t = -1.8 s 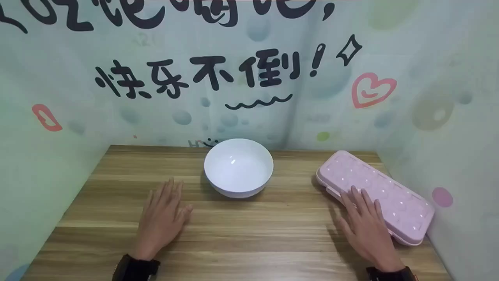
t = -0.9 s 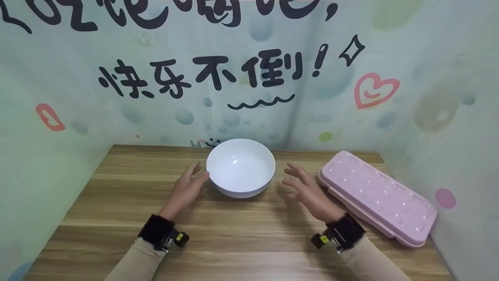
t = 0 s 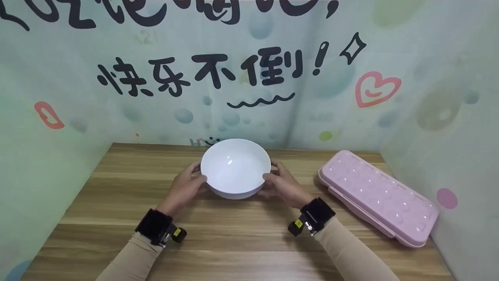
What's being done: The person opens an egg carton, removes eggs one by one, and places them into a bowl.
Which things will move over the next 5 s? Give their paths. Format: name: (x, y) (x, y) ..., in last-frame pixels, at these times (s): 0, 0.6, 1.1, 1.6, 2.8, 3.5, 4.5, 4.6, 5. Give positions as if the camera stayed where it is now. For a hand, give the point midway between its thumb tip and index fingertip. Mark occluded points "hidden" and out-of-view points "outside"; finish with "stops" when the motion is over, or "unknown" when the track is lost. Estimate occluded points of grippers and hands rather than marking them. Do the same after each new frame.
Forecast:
white bowl: (235, 168) (212, 173) (195, 177) (189, 179) stops
pink plastic egg carton: (378, 197) (378, 197) (378, 197) (378, 197) (378, 197) (378, 197) (367, 193) (363, 192) (344, 190)
left hand: (203, 164) (179, 168) (162, 171) (156, 172) (242, 162) (307, 170) (299, 172) (297, 172) (292, 166)
right hand: (263, 163) (240, 169) (224, 172) (218, 174) (362, 152) (432, 198) (418, 198) (414, 196) (392, 189)

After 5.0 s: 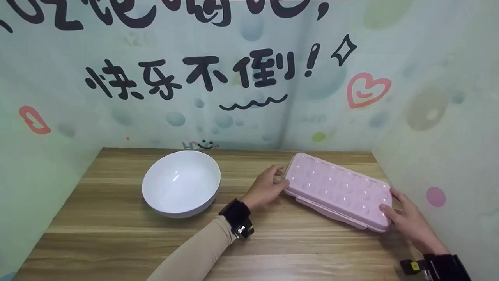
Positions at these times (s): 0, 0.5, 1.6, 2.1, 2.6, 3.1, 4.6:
pink plastic egg carton: (338, 191) (321, 193) (296, 190) (286, 186) stops
left hand: (286, 168) (272, 173) (248, 177) (239, 176) (238, 174) (240, 174) (247, 193)
right hand: (384, 189) (365, 186) (339, 177) (330, 171) (328, 168) (323, 166) (291, 186)

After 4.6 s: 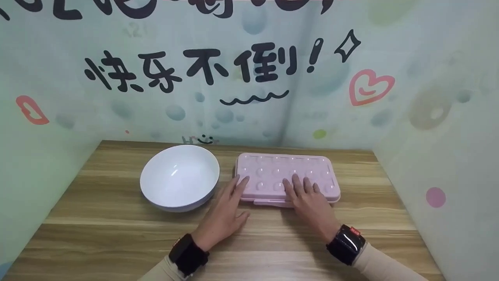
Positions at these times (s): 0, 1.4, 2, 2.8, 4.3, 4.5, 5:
left hand: (247, 189) (269, 179) (269, 176) (270, 183) (241, 178) stops
right hand: (291, 182) (290, 182) (289, 181) (290, 183) (314, 168) (320, 163) (321, 139)

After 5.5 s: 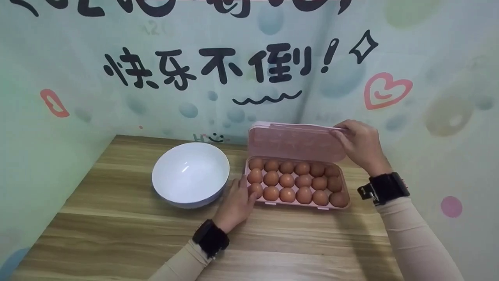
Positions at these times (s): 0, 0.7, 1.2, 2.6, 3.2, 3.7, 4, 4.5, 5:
left hand: (249, 178) (246, 178) (246, 179) (246, 181) (255, 173) (241, 162) (232, 161) stops
right hand: (331, 125) (334, 111) (340, 111) (339, 113) (350, 121) (332, 151) (323, 161) (276, 177) (255, 187)

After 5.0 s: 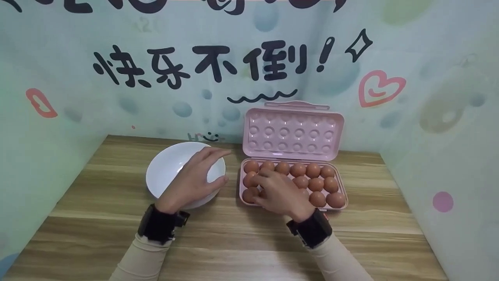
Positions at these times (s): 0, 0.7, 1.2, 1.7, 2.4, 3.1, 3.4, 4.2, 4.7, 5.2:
brown egg: (250, 195) (251, 195) (254, 172) (256, 168) (245, 167) (197, 170) (185, 179) (179, 190) stops
left hand: (228, 159) (229, 162) (235, 160) (253, 165) (244, 163) (198, 166) (185, 174) (179, 185) (183, 180) (216, 170)
right hand: (251, 187) (249, 189) (253, 165) (259, 160) (261, 162) (287, 175) (289, 180) (291, 185) (292, 183) (284, 180)

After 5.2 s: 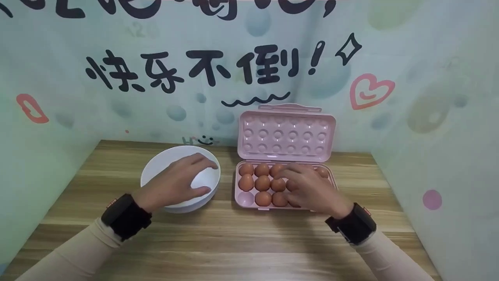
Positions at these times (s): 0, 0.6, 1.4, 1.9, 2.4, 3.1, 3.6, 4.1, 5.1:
brown egg: (263, 198) (263, 198) (263, 199) (273, 182) (272, 182) (257, 179) (209, 165) (190, 178) (191, 183)
left hand: (212, 173) (241, 189) (243, 192) (253, 177) (270, 177) (257, 173) (212, 161) (190, 172) (190, 177)
right hand: (279, 182) (264, 190) (263, 197) (272, 176) (275, 174) (275, 175) (277, 176) (283, 174) (282, 177)

